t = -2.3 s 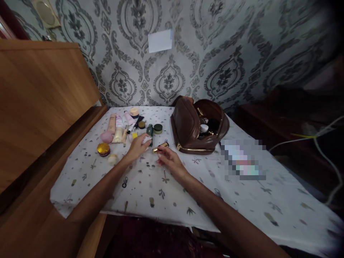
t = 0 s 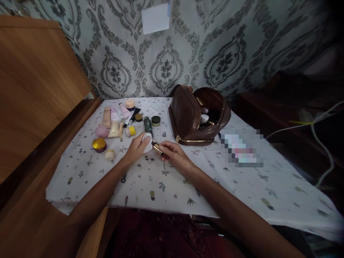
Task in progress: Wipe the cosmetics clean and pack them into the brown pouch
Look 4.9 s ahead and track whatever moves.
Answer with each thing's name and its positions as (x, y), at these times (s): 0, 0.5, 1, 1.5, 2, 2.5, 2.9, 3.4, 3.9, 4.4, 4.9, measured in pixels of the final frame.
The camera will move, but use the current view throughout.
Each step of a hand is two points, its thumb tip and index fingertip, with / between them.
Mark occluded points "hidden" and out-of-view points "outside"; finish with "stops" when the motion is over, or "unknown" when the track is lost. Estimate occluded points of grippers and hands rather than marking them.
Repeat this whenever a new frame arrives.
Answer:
white wipe: (147, 142) (147, 142) (148, 143) (149, 143) (149, 144) (150, 144) (148, 144) (153, 148) (152, 148) (154, 150) (147, 152)
left hand: (150, 137)/(151, 142) (151, 139)/(152, 139) (152, 140)/(152, 142) (154, 140)/(153, 142) (153, 139)/(150, 145) (157, 142)/(155, 143) (153, 137)/(149, 148) (158, 143)/(163, 144) (156, 141)/(159, 147) (160, 142)/(158, 153) (156, 140)/(158, 148)
right hand: (157, 146)/(157, 149) (161, 142)/(157, 146) (160, 141)/(161, 151) (159, 145)/(160, 150) (157, 146)/(158, 148) (157, 146)/(157, 154) (155, 148)/(154, 153) (157, 147)/(158, 150) (157, 145)/(161, 153) (160, 143)/(159, 145) (164, 141)/(162, 139)

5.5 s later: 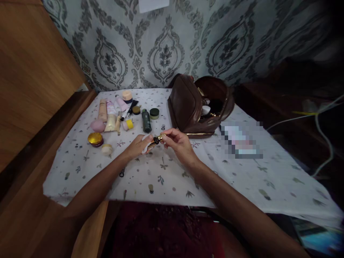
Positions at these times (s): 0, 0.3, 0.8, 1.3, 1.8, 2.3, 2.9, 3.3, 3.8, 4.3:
small amber bottle with gold cap: (154, 142) (153, 139) (156, 145) (150, 149) (160, 144) (157, 142) (161, 136) (164, 132) (221, 104) (221, 105)
white wipe: (146, 145) (143, 141) (149, 149) (149, 142) (155, 144) (151, 144) (148, 139) (148, 143) (154, 143) (202, 137)
left hand: (154, 134)/(149, 150) (146, 126)/(144, 142) (157, 142)/(155, 154) (154, 133)/(149, 149) (162, 152)/(158, 147) (161, 146)/(159, 149) (158, 143)/(157, 143) (156, 139)/(149, 148) (161, 144)/(151, 150) (186, 138)/(203, 122)
right hand: (162, 136)/(161, 136) (160, 137)/(161, 136) (155, 144)/(155, 140) (154, 146)/(153, 141) (159, 137)/(164, 139) (157, 140)/(158, 139) (169, 128)/(174, 138) (166, 133)/(172, 135) (226, 99)/(228, 94) (224, 103)/(219, 97)

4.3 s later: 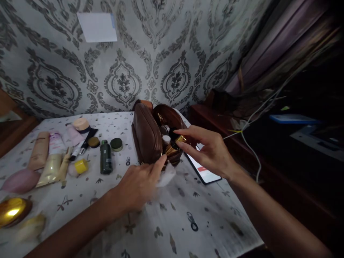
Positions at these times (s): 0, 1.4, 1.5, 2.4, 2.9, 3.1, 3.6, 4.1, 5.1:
white wipe: (166, 176) (168, 178) (168, 174) (159, 166) (154, 186) (119, 192) (70, 170) (95, 172) (106, 190)
pink jar with yellow lid: (78, 168) (78, 168) (78, 168) (78, 168) (78, 168) (78, 168) (83, 168) (88, 168) (112, 194)
left hand: (150, 179)/(163, 157) (153, 174)/(166, 161) (150, 171)/(164, 159) (141, 160)/(158, 152) (136, 188)/(151, 171) (112, 198)/(118, 182) (72, 165)/(70, 169) (92, 174)/(92, 163) (99, 181)/(108, 180)
right hand: (176, 142)/(171, 134) (168, 150)/(170, 154) (168, 150)/(171, 155) (180, 151)/(179, 156) (172, 148)/(171, 153) (169, 154)/(165, 155) (100, 198)/(101, 205) (98, 196)/(100, 185) (103, 205)/(105, 193)

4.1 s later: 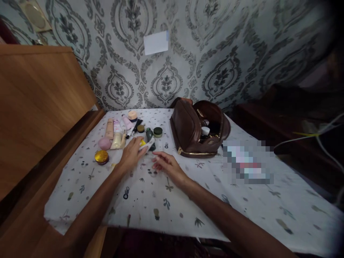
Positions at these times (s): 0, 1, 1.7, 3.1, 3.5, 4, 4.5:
white wipe: (147, 145) (156, 157) (156, 159) (153, 162) (151, 161) (153, 167) (152, 161)
pink jar with yellow lid: (142, 143) (160, 162) (164, 157) (162, 161) (164, 156) (164, 158) (160, 164)
left hand: (146, 147)/(145, 139) (152, 150)/(157, 152) (154, 158)/(160, 144) (154, 153)/(156, 158) (154, 157)/(156, 152) (158, 164)/(158, 162) (152, 153)/(156, 150)
right hand: (154, 156)/(152, 154) (159, 161)/(156, 159) (168, 150)/(160, 159) (161, 159)/(162, 158) (164, 156)/(164, 154) (157, 164)/(163, 155) (155, 169)/(160, 162)

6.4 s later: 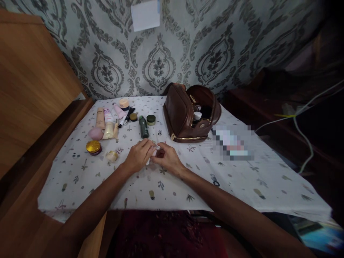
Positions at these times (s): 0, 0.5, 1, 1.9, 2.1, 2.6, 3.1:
white wipe: (152, 154) (145, 157) (144, 152) (161, 124) hidden hidden hidden
pink jar with yellow lid: (156, 150) (154, 147) (153, 147) (186, 137) (229, 110) (202, 98) hidden
left hand: (153, 147)/(156, 149) (150, 141)/(153, 149) (155, 150)/(151, 147) (171, 119)/(172, 122) (187, 113)/(198, 108) (183, 116)/(192, 110) (185, 114)/(194, 110)
right hand: (151, 157)/(155, 152) (151, 153)/(155, 145) (153, 153)/(151, 142) (184, 144)/(184, 132) (227, 114)/(225, 106) (203, 104)/(200, 97) (190, 119)/(187, 120)

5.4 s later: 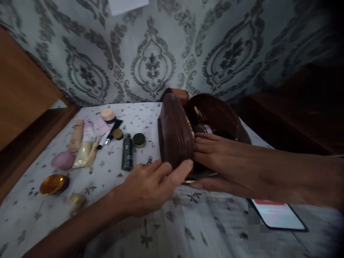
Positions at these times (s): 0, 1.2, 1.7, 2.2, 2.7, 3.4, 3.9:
white wipe: hidden (113, 219) (96, 209) (82, 201) (87, 193) (94, 182) (94, 180)
brown leather pouch: (196, 136) (190, 141) stops
left hand: (168, 178)/(187, 161) (115, 216)/(124, 204) (83, 209)/(94, 197) (82, 204)/(85, 193) (107, 172)/(105, 172) (94, 169)/(98, 168) (100, 176)/(103, 174)

